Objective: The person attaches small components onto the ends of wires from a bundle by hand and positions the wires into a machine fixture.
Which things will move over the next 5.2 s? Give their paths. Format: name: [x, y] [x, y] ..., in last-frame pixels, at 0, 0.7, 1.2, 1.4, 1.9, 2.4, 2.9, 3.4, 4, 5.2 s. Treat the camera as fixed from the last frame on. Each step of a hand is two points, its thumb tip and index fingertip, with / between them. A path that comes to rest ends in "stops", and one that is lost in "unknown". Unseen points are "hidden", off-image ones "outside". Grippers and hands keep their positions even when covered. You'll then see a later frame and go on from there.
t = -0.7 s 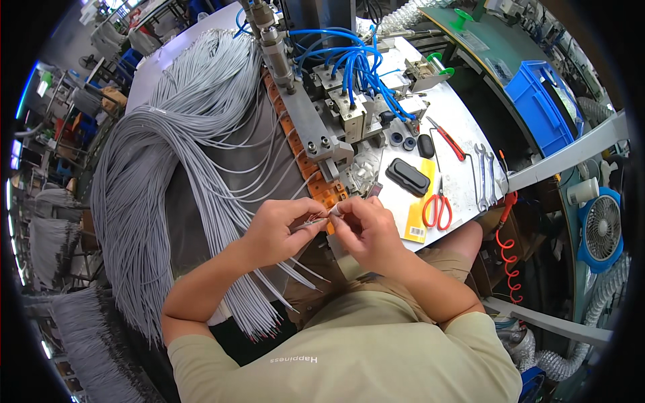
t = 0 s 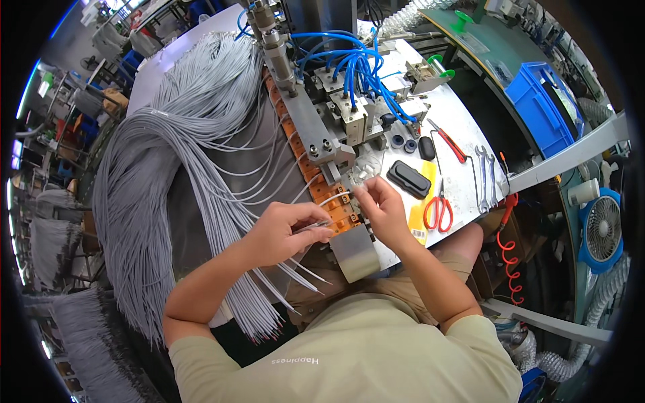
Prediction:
grey wire: [335, 196] [311, 181] stops
grey wire: hidden [312, 219] [311, 214] [312, 213] [315, 213] [317, 217] [331, 198] [334, 198] [296, 161] [296, 161]
grey wire: hidden hidden hidden hidden hidden hidden [315, 217] [318, 217] [318, 209] [328, 200]
small white connector: hidden [375, 276] [344, 207] [335, 204] [333, 206] [333, 209] hidden hidden hidden hidden
left hand: [322, 230]/[326, 221] [318, 223]/[322, 210] [317, 221]/[322, 212] [318, 218]/[322, 209] [320, 219]/[322, 209] [318, 224]/[324, 219] [318, 229]/[325, 217] [318, 221]/[328, 208] [318, 218]/[321, 213] [321, 234]/[330, 223]
right hand: [356, 189]/[360, 193] [382, 297]/[373, 289] [342, 242]/[341, 237] [343, 215]/[342, 208] [335, 218]/[337, 212] [333, 223]/[340, 216] [352, 190]/[359, 196] [353, 186]/[355, 191] [335, 219]/[337, 209] [350, 188]/[355, 193]

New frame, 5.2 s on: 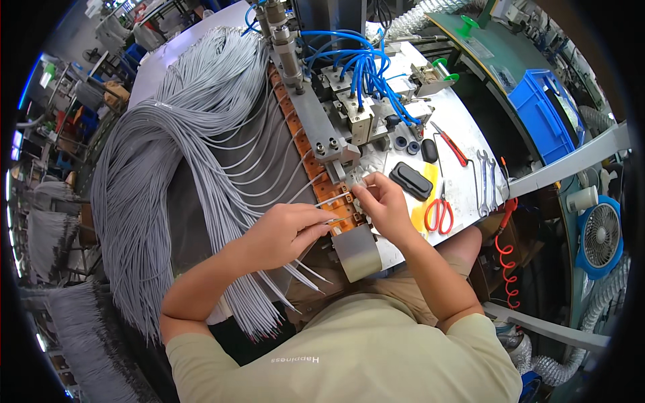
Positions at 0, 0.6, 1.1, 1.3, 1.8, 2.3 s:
grey wire: [333, 199] [312, 182] stops
grey wire: [324, 223] [318, 211] [320, 212] [318, 211] [319, 213] [314, 211]
small white connector: hidden [384, 184] [338, 206] [333, 207] stops
left hand: [325, 233]/[334, 222] [322, 215]/[324, 206] [320, 219]/[321, 209] [321, 220]/[322, 208] [316, 218]/[320, 208] [317, 220]/[322, 216]
right hand: [354, 188]/[359, 193] [369, 193]/[372, 197] [338, 222]/[340, 212] [335, 218]/[336, 211] [332, 221]/[334, 210] [337, 217]/[342, 209]

